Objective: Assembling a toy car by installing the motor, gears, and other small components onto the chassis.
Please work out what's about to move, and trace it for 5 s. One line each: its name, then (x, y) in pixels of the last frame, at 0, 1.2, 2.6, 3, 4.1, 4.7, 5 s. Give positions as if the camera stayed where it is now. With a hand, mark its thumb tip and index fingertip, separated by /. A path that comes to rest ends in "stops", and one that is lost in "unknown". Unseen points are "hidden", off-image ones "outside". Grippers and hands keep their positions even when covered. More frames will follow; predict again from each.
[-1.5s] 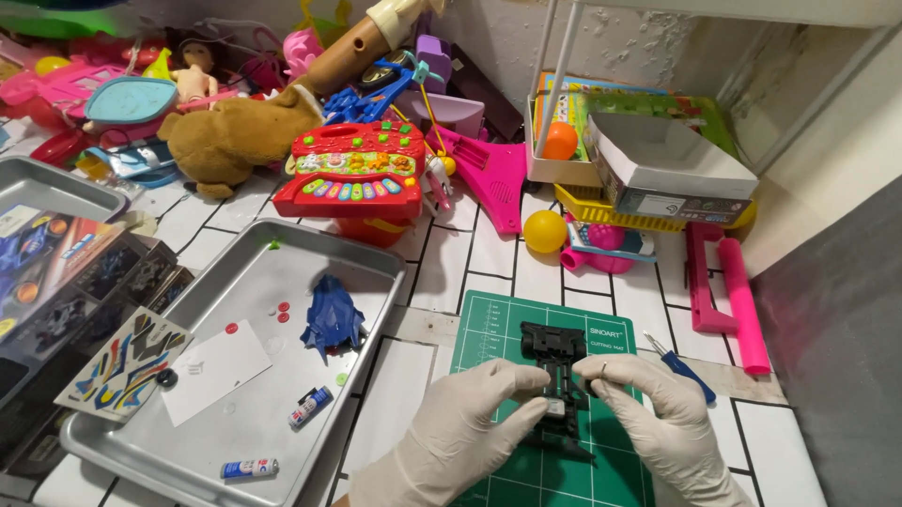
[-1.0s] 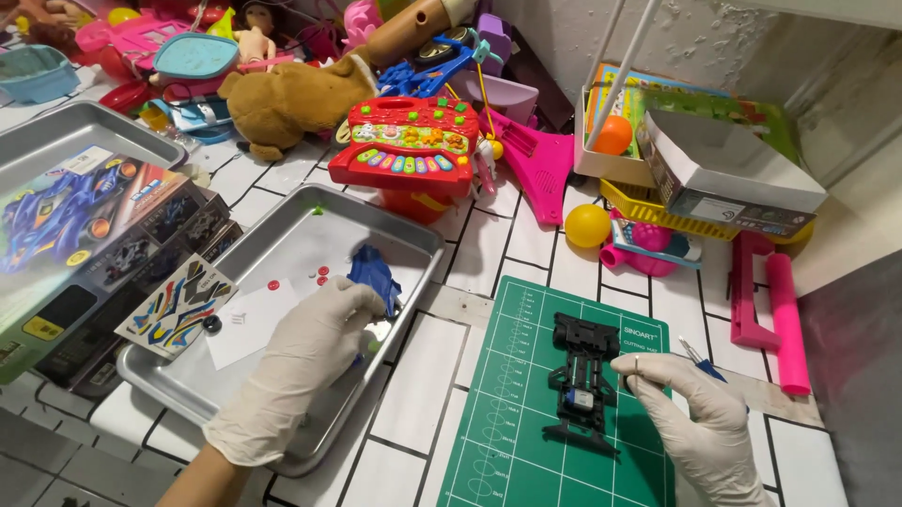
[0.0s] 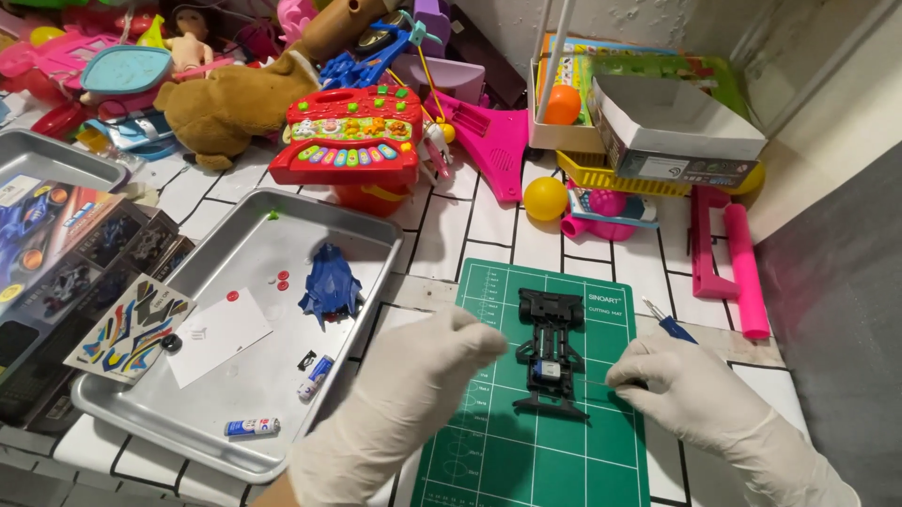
black toy car chassis with motor: (550, 351) (550, 351) (556, 349) (557, 351) (551, 351) (548, 342) (546, 328)
metal axle with black wheel: (609, 386) (603, 392) (596, 394) (594, 394) (586, 389) (584, 385) (587, 372)
left hand: (487, 362)/(516, 347) (566, 378)/(579, 377) (566, 407)/(574, 383) (565, 400)/(572, 382) (553, 376)/(538, 302) (555, 379)/(537, 295) (556, 365)/(549, 325)
right hand: (626, 398)/(615, 391) (622, 401)/(611, 397) (618, 401)/(606, 396) (616, 401)/(603, 396) (605, 400)/(595, 394) (603, 394)/(596, 392) (608, 385)/(597, 376)

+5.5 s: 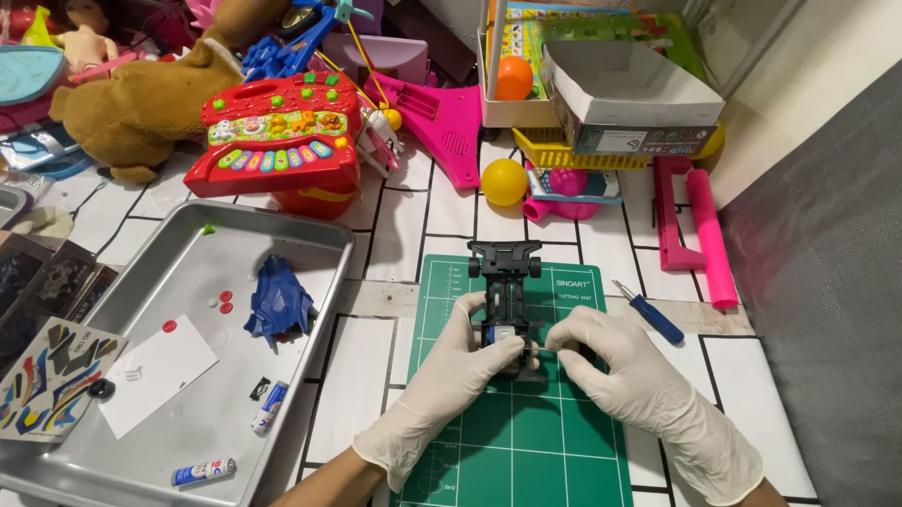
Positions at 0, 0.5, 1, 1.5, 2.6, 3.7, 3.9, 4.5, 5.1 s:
black toy car chassis with motor: (506, 308) (504, 306) (503, 304) (510, 304) (488, 302) stops
metal axle with black wheel: (545, 351) (539, 349) (537, 348) (543, 350) (562, 334) (552, 331) stops
left hand: (519, 341)/(503, 297) (513, 343)/(487, 276) (508, 342)/(489, 276) (512, 333)/(494, 281) (506, 341)/(477, 282) (509, 340)/(473, 277) (511, 343)/(476, 279) stops
right hand: (565, 357)/(554, 351) (548, 356)/(543, 355) (543, 353)/(538, 355) (547, 355)/(543, 350) (575, 352)/(562, 319) (565, 349)/(554, 318) (567, 352)/(556, 323) (566, 355)/(554, 326) (558, 355)/(551, 315)

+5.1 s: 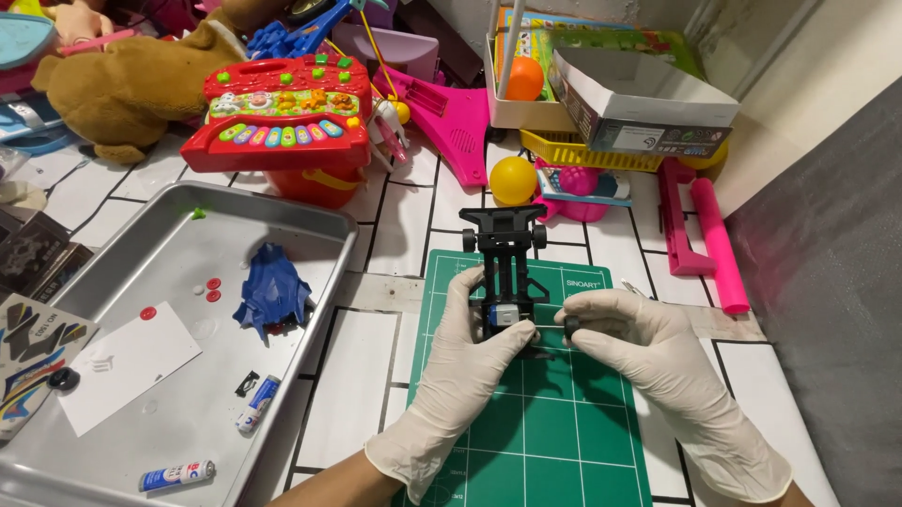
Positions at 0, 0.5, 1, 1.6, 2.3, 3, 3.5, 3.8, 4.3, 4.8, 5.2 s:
metal axle with black wheel: (568, 325) (561, 326) (561, 327) (556, 328) (554, 330) (553, 330) (554, 332) (554, 330) (552, 332) (549, 336) (546, 337)
right hand: (576, 346)/(567, 304) (572, 348)/(557, 310) (569, 350)/(556, 311) (564, 351)/(558, 312) (564, 348)/(561, 321) (563, 349)/(560, 320) (566, 349)/(562, 323) (565, 346)/(564, 321) (564, 349)/(562, 322) (560, 356)/(554, 324) (559, 354)/(553, 329)

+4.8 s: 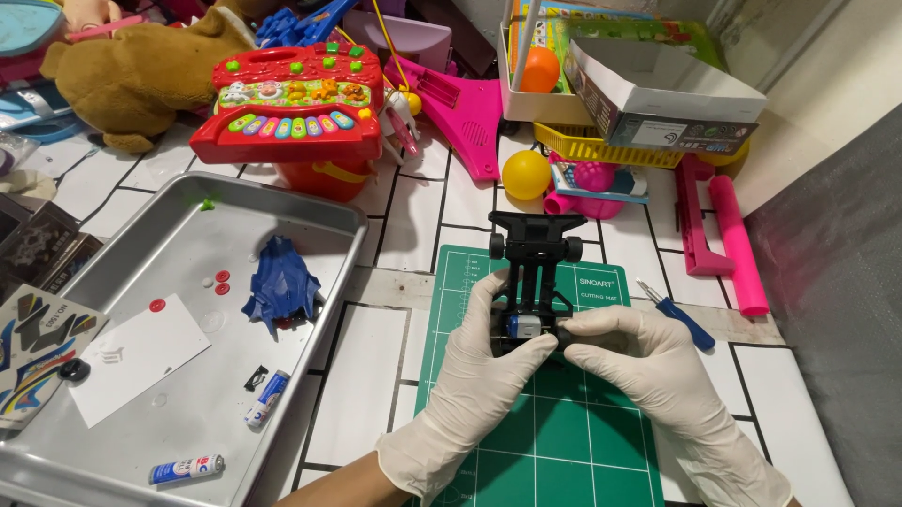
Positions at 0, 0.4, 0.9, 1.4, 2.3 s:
black toy car chassis with motor: (531, 287) (532, 288) (536, 288) (537, 289) (557, 308)
metal axle with black wheel: (562, 338) (559, 339) (562, 336) (569, 339) (585, 350)
left hand: (552, 345)/(517, 266) (547, 347)/(518, 270) (529, 348)/(518, 265) (551, 356)/(520, 270) (557, 381)/(530, 292)
right hand: (574, 359)/(569, 326) (572, 357)/(567, 331) (573, 351)/(569, 331) (586, 330)/(573, 278) (551, 354)/(547, 294)

